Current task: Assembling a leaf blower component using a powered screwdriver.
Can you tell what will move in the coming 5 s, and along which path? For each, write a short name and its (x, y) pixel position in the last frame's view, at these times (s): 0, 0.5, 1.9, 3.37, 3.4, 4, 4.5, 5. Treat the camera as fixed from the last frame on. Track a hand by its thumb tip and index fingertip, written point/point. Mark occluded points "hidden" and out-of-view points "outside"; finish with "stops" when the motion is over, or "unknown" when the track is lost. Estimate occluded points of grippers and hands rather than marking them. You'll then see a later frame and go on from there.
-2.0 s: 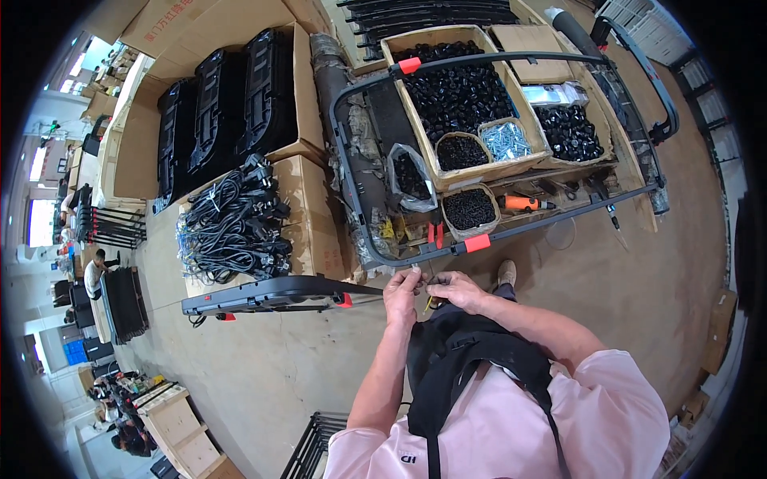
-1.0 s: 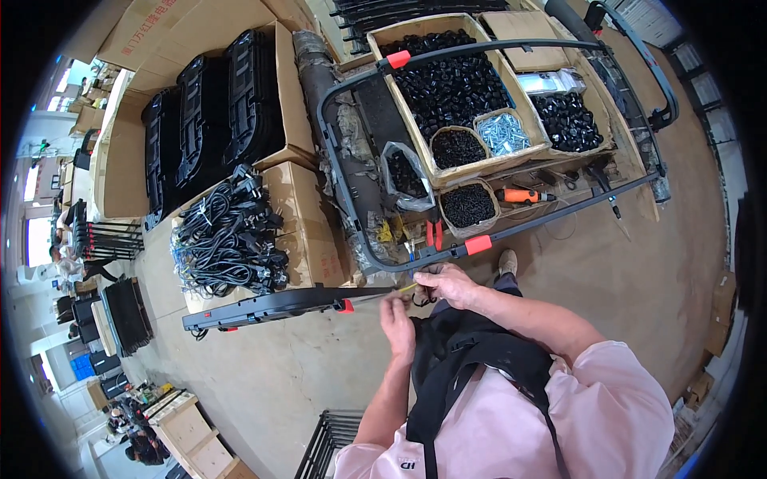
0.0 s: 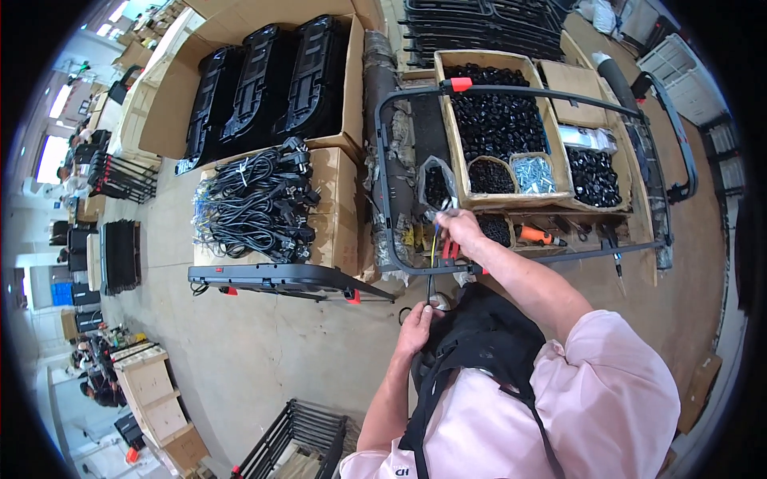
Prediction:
black power cord with coloured wire ends: (430, 291) (423, 266) (428, 267) (431, 265) (431, 266) (432, 260) stops
small black cord clip: hidden hidden hidden hidden hidden (460, 211) (466, 289) (454, 289)
left hand: (429, 307)/(436, 304) (429, 288)/(434, 285) (430, 281)/(434, 283) (436, 275)/(439, 277) (437, 275)/(440, 277) (434, 275)/(437, 274) (431, 275)/(434, 276) (428, 276)/(430, 276)
right hand: (433, 219)/(432, 228) (413, 213)/(415, 215) (419, 200)/(423, 204) (442, 194)/(446, 195) (443, 195)/(448, 195) (461, 217)/(458, 215) (473, 290)/(468, 290) (462, 282)/(458, 283)

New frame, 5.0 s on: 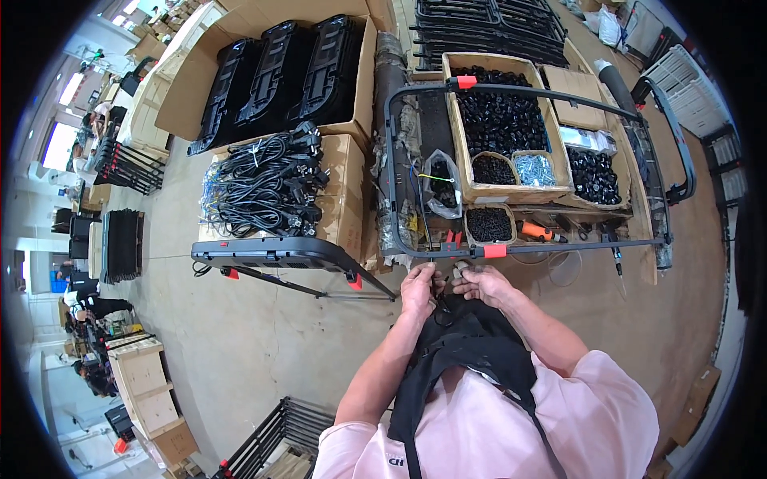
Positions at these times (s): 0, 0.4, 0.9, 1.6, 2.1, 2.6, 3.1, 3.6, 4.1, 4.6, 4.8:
black power cord with coloured wire ends: (430, 248) (431, 260) (439, 263) (445, 259) (443, 260) (443, 261) (445, 264) (436, 283) (430, 266) (416, 267) (411, 269)
red-handled pliers: (454, 236) (454, 236) (454, 236) (454, 236) (454, 236) (454, 236) (454, 236) (446, 241) (464, 288) (451, 285) (448, 288)
small black cord clip: (455, 279) (437, 268) (436, 273) (427, 272) (423, 272) (422, 270) hidden hidden hidden hidden hidden
left hand: (431, 265)/(433, 265) (429, 264)/(431, 267) (433, 272)/(437, 274) (429, 276)/(433, 274) (430, 275)/(436, 274) (429, 276)/(435, 278) (428, 275)/(434, 275) (426, 285)/(431, 286) (430, 272)/(438, 273) (427, 267)/(433, 272) (424, 266)/(431, 272)
right hand: (464, 272)/(460, 273) (437, 261)/(433, 266) (443, 272)/(439, 267) (437, 269)/(434, 262) (431, 272)/(426, 267) (432, 274)/(427, 268) (436, 283)/(430, 274) (443, 251)/(458, 238) (459, 296)/(465, 297) (459, 302)/(462, 274) (458, 305)/(459, 273)

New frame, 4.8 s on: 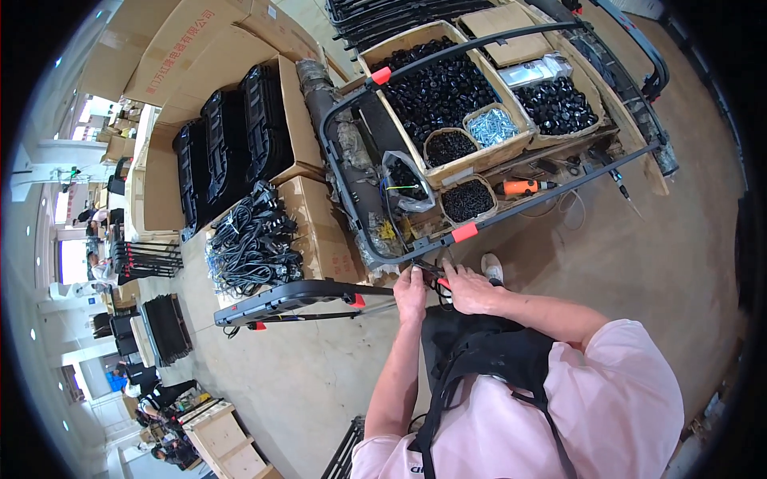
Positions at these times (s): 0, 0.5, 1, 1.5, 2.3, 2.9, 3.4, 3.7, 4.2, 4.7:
black power cord with coloured wire ends: (419, 266) (413, 260) (406, 260) (401, 240) (400, 234) (399, 226) (434, 273) stops
red-handled pliers: (440, 280) (436, 292) (425, 298) (425, 298) (427, 296) (456, 265) (437, 237) stops
black vented plastic cover: (266, 123) (266, 123) (266, 123) (266, 123) (266, 123) (266, 123) (266, 123) (261, 121) (247, 115) (367, 178)
left hand: (414, 266)/(424, 269) (416, 260)/(424, 263) (413, 254)/(421, 260) (411, 228)/(403, 230) (407, 222)/(399, 228) (405, 225)/(398, 232) (332, 176)/(326, 173) (271, 158)/(257, 156) (263, 171)/(258, 172) (386, 253)/(361, 243)
right hand: (458, 292)/(450, 260) (447, 309)/(446, 265) (439, 309)/(440, 269) (436, 306)/(427, 269) (430, 310)/(428, 267) (460, 275)/(467, 265) (440, 240)/(446, 234) (457, 262)/(457, 261) (460, 189)/(456, 181) (397, 208)/(403, 197)

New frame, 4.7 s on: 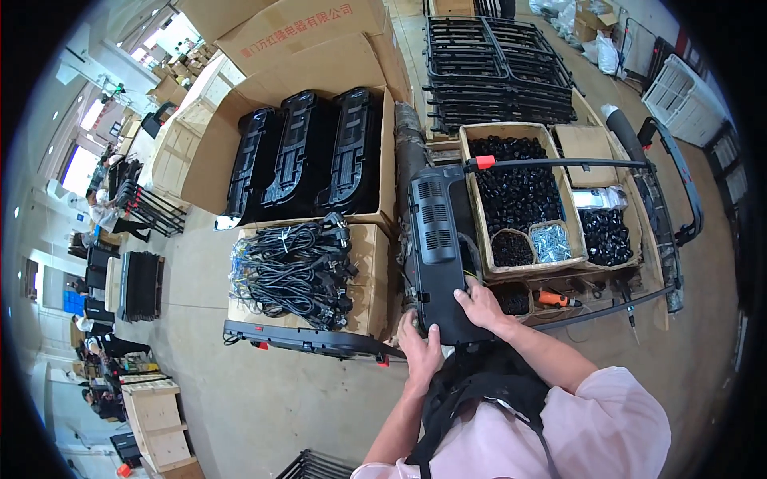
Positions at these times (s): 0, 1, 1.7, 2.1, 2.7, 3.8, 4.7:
orange powered screwdriver: (554, 298) (554, 298) (554, 299) (567, 288) (581, 341) (593, 261) (496, 256)
handful of black screws: hidden hidden hidden hidden (499, 302) (499, 293) (459, 286)
left hand: (432, 329)/(412, 312) (509, 302)/(510, 296) (495, 312)/(503, 305) (502, 307)/(500, 307) (508, 293)/(507, 301) (497, 274)/(502, 271) (447, 265)/(459, 267)
right hand: (458, 292)/(463, 281) (563, 336)/(555, 343) (529, 295)/(526, 300) (549, 291)/(547, 297) (566, 343)/(561, 334) (572, 274)/(570, 242) (488, 272)/(491, 239)

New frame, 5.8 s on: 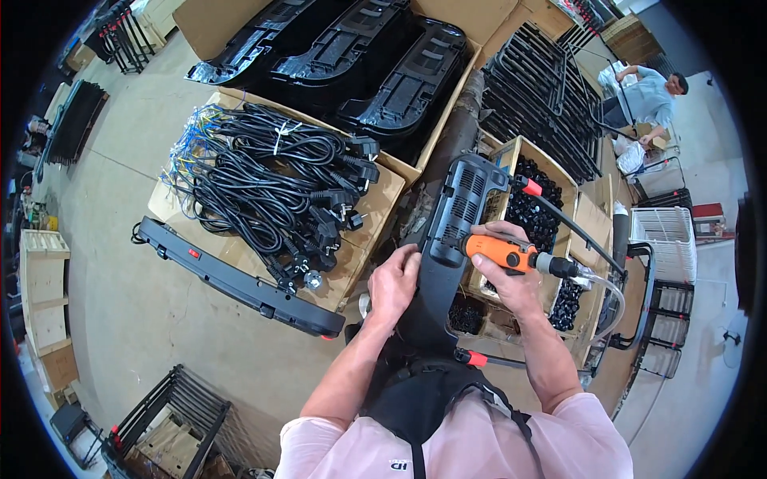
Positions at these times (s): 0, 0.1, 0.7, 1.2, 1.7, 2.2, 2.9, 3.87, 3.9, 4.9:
orange powered screwdriver: (502, 253) (501, 251) (495, 245) (478, 243) (473, 235) (520, 270) (546, 362) (540, 409) (540, 408) (521, 373)
handful of black screws: hidden hidden hidden hidden (440, 315) (448, 316) (477, 349) (461, 420) (459, 421) hidden
left hand: (414, 257)/(414, 246) (424, 262)/(417, 247) (429, 260)/(422, 245) (428, 260)/(421, 246) (439, 296)/(449, 296) (446, 293)/(455, 296) (470, 328)/(481, 330) (455, 408)/(467, 410) (453, 408)/(465, 411) (440, 326)/(441, 318)
right hand: (476, 260)/(490, 227) (474, 259)/(488, 226) (469, 255)/(480, 222) (454, 253)/(462, 222) (450, 246)/(452, 225) (499, 277)/(509, 242) (529, 368)/(540, 341) (531, 412)/(547, 389) (531, 411)/(548, 387) (503, 382)/(512, 355)

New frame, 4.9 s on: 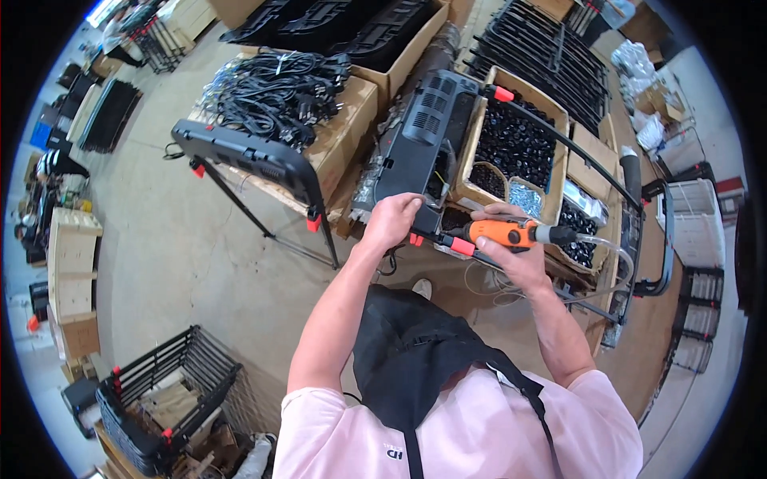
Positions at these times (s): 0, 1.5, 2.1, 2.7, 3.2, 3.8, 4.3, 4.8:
orange powered screwdriver: (505, 234) (466, 235) (475, 240) (442, 222) (437, 222) (449, 223) (441, 177) (409, 159)
handful of black screws: hidden (412, 262) (420, 255) (419, 264) (405, 262) (400, 241) (396, 216) (407, 224)
left hand: (418, 203)/(422, 202) (407, 234)/(425, 242) (409, 225)/(428, 230) (411, 241)/(428, 249) (399, 241)/(417, 245) (396, 212)/(408, 217) (388, 190)/(403, 192) (397, 204)/(414, 204)
right hand: (483, 242)/(489, 211) (446, 246)/(448, 222) (450, 250)/(458, 217) (421, 232)/(425, 205) (414, 232)/(418, 211) (425, 231)/(438, 198) (418, 192)/(423, 160) (393, 173)/(391, 147)

